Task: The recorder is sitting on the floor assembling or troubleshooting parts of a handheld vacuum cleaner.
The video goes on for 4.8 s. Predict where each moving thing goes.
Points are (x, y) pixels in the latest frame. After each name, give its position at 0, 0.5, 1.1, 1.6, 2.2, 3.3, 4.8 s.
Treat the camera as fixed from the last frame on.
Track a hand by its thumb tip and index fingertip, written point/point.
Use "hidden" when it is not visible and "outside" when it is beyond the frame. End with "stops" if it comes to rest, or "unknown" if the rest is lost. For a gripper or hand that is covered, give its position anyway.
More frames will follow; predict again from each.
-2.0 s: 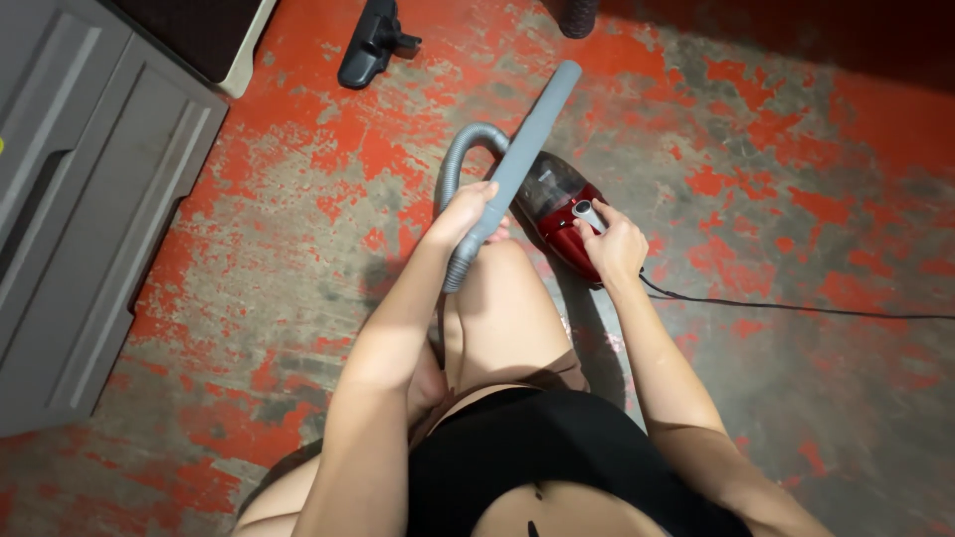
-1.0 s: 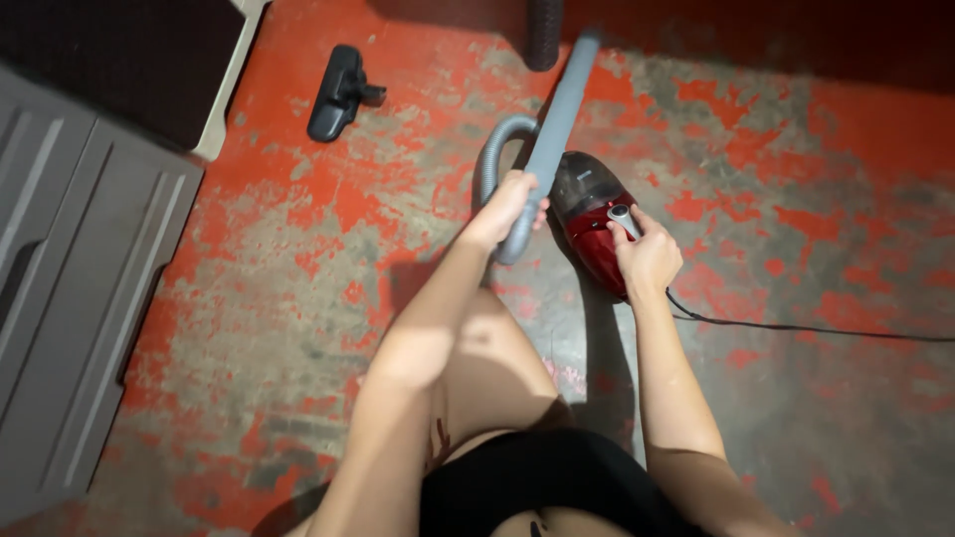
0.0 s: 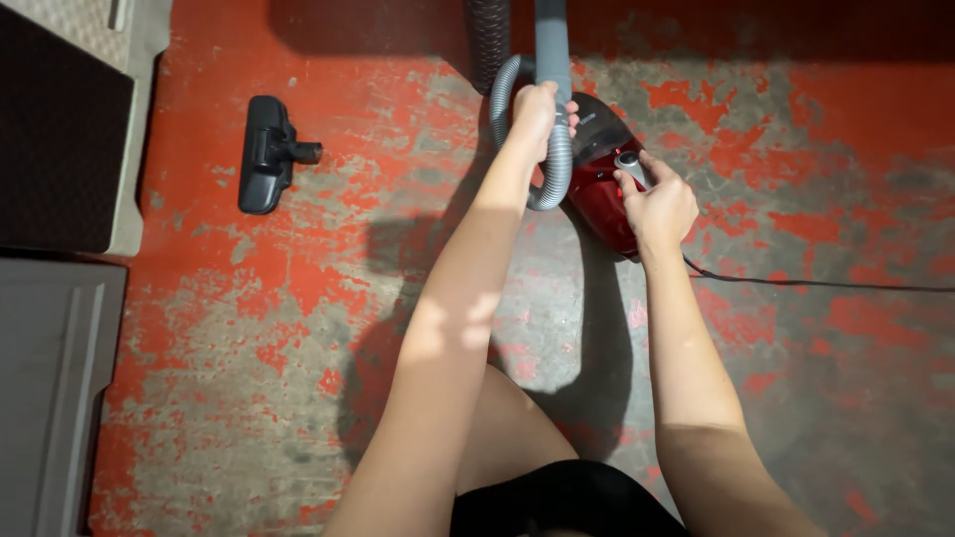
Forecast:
red handheld vacuum cleaner with grey hose and nozzle: (607, 167) (598, 165) (584, 292) (565, 365) (545, 399) (532, 387) (569, 369)
left hand: (553, 81)/(562, 90) (533, 126)/(539, 132) (476, 278)/(483, 278) (421, 386)/(428, 384) (402, 433)/(411, 414) (449, 417)/(438, 375) (599, 405)/(605, 350)
right hand: (618, 172)/(645, 153) (609, 170)/(637, 151) (598, 300)/(623, 275) (565, 389)/(575, 364) (543, 391)/(562, 369) (548, 350)/(573, 336) (615, 448)/(647, 409)

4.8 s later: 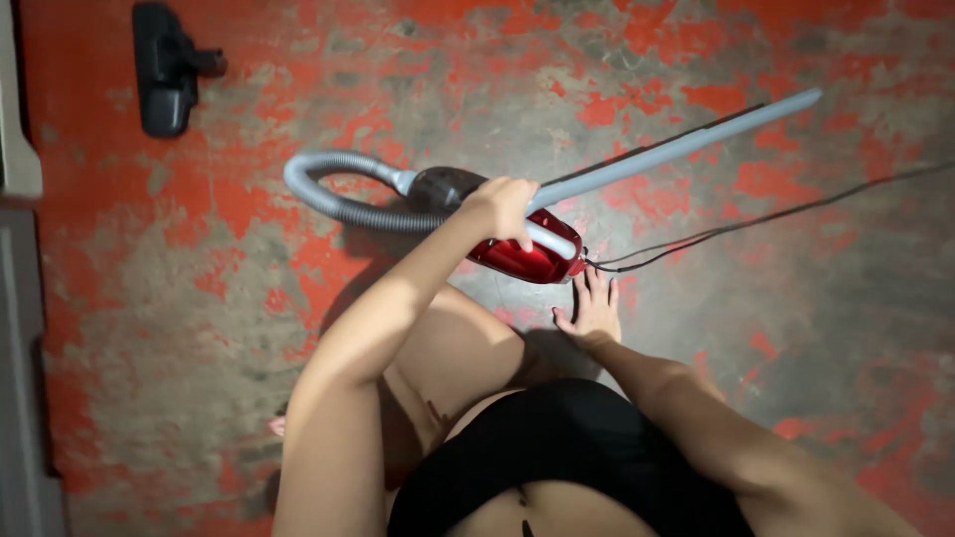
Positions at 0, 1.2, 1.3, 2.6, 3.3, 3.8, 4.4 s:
red handheld vacuum cleaner with grey hose and nozzle: (495, 224) (500, 180) (508, 178) (531, 189) outside outside outside
left hand: (525, 251)/(528, 203) (515, 205)/(522, 163) (521, 198)/(523, 170) (506, 151)/(521, 154) outside outside outside
right hand: (554, 310)/(580, 270) (545, 258)/(556, 240) (554, 244)/(558, 243) (638, 275)/(642, 283) outside (892, 189)/(898, 216) unknown

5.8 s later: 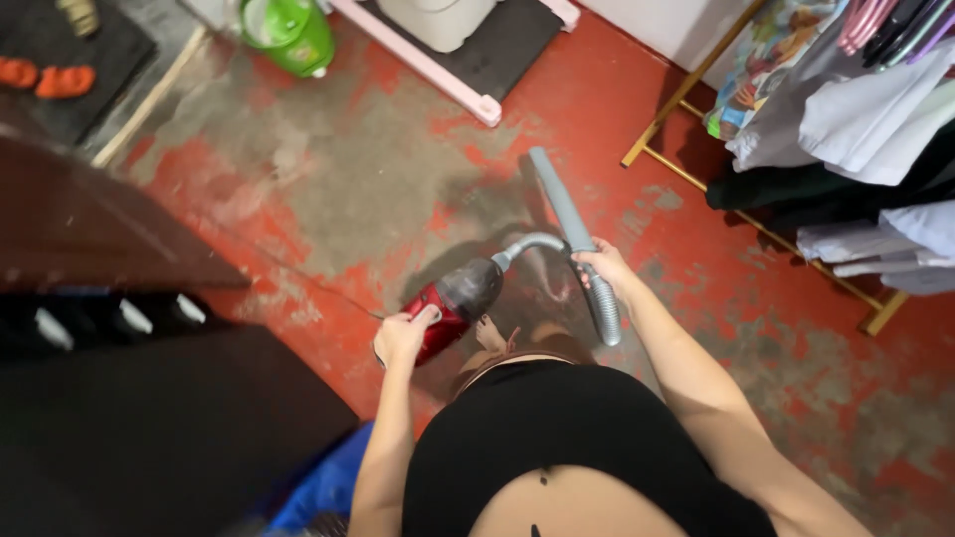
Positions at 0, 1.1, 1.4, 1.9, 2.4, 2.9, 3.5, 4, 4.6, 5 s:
red handheld vacuum cleaner with grey hose and nozzle: (446, 307) (438, 129) (452, 130) (471, 131) (466, 144) (467, 130) (460, 121) (462, 122) (457, 119) (454, 130)
left hand: (436, 311)/(416, 322) (436, 116)/(417, 123) (449, 121)/(434, 123) (469, 127)/(456, 124) (468, 138)/(456, 133) (470, 123)/(454, 121) (459, 108)/(442, 113) (459, 107)/(444, 110) (451, 118)/(439, 122) (449, 128)/(437, 132)
right hand: (574, 254)/(580, 241) (555, 155)/(559, 153) (559, 167)/(564, 165) (566, 179)/(572, 171) (545, 197)/(553, 190) (537, 175)/(546, 169) (544, 142)/(553, 135) (546, 108)/(558, 103) (541, 115)/(555, 109) (531, 104)/(543, 95)

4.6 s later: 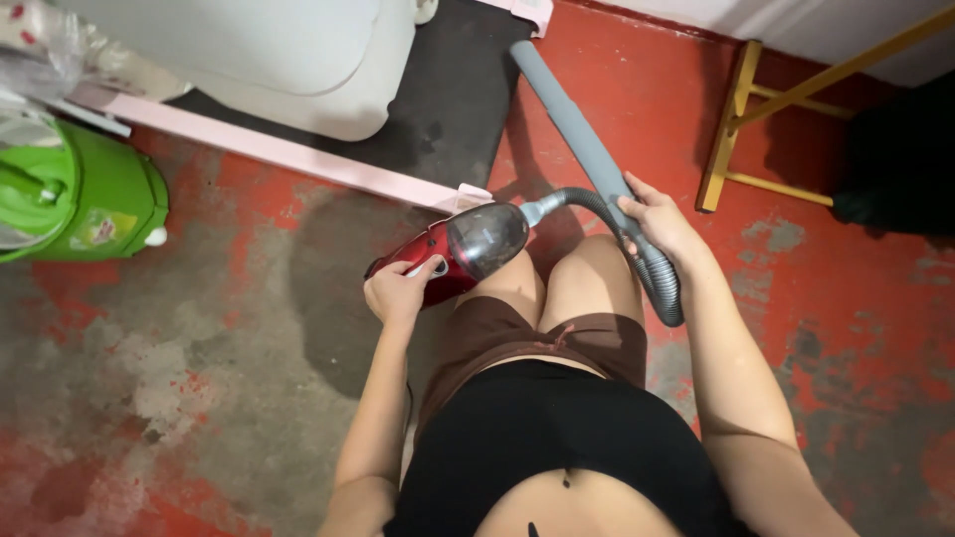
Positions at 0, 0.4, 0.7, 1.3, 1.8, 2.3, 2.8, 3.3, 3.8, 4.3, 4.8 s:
red handheld vacuum cleaner with grey hose and nozzle: (449, 255) (448, 272) (451, 266) (436, 257) (427, 253) (433, 298) (422, 306) (422, 313) (417, 305) (427, 299) (436, 308)
left hand: (438, 257)/(412, 268) (439, 275)/(413, 284) (444, 266)/(420, 280) (425, 265)/(410, 280) (422, 265)/(400, 277) (422, 300)/(405, 317) (415, 309)/(396, 327) (413, 316)/(391, 325) (412, 310)/(392, 319) (421, 303)/(402, 317) (427, 308)/(405, 317)
right hand: (621, 198)/(628, 172) (581, 178)/(587, 151) (562, 154)/(569, 124) (533, 153)/(537, 122) (531, 152)/(532, 120) (569, 250)/(558, 218) (526, 243)/(518, 210) (530, 257)/(528, 222) (521, 246)/(519, 212) (504, 225)/(504, 192) (586, 260)/(578, 229)

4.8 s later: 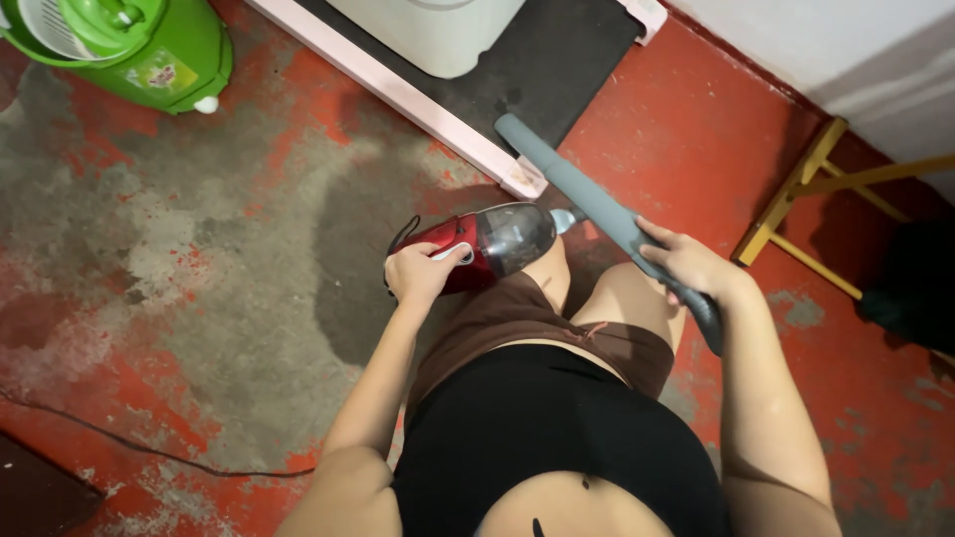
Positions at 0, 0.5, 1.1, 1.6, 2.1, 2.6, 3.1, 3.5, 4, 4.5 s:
red handheld vacuum cleaner with grey hose and nozzle: (475, 249) (496, 250) (464, 250) (438, 256) (403, 246) (381, 241) (360, 241) (363, 247) (392, 252) (429, 258)
left hand: (466, 247)/(439, 250) (490, 251)/(462, 248) (459, 251)/(433, 261) (432, 258)/(410, 270) (400, 250)/(382, 267) (374, 249)/(359, 264) (357, 252)/(342, 273) (359, 257)/(347, 278) (389, 258)/(371, 275) (423, 260)/(399, 272)
right hand: (641, 248)/(638, 219) (667, 273)/(660, 245) (588, 216)/(582, 186) (558, 219)/(552, 189) (491, 166)/(490, 136) (464, 134)/(459, 110) (405, 113)/(407, 86) (403, 113)/(403, 88) (462, 160)/(462, 133) (562, 243)/(564, 210)

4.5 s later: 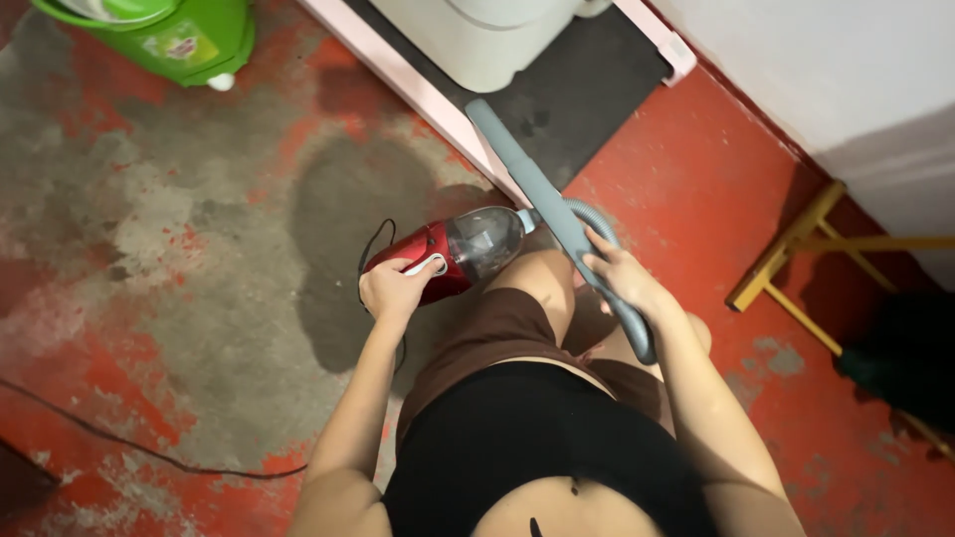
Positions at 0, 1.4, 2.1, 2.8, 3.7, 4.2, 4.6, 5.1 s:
red handheld vacuum cleaner with grey hose and nozzle: (446, 258) (518, 200) (504, 222) (508, 177) (572, 132) (612, 167) (623, 171) (630, 177)
left hand: (440, 260)/(412, 269) (510, 204)/(482, 205) (499, 225)/(470, 220) (521, 171)/(487, 174) (605, 124)/(570, 111) (642, 160)/(611, 149) (650, 161)/(620, 150) (657, 171)/(627, 161)
right hand: (586, 260)/(588, 226) (634, 211)/(652, 185) (631, 229)/(634, 213) (651, 164)/(659, 153) (684, 172)/(694, 166) (687, 220)/(700, 212) (703, 216)/(713, 212) (693, 248)/(705, 241)

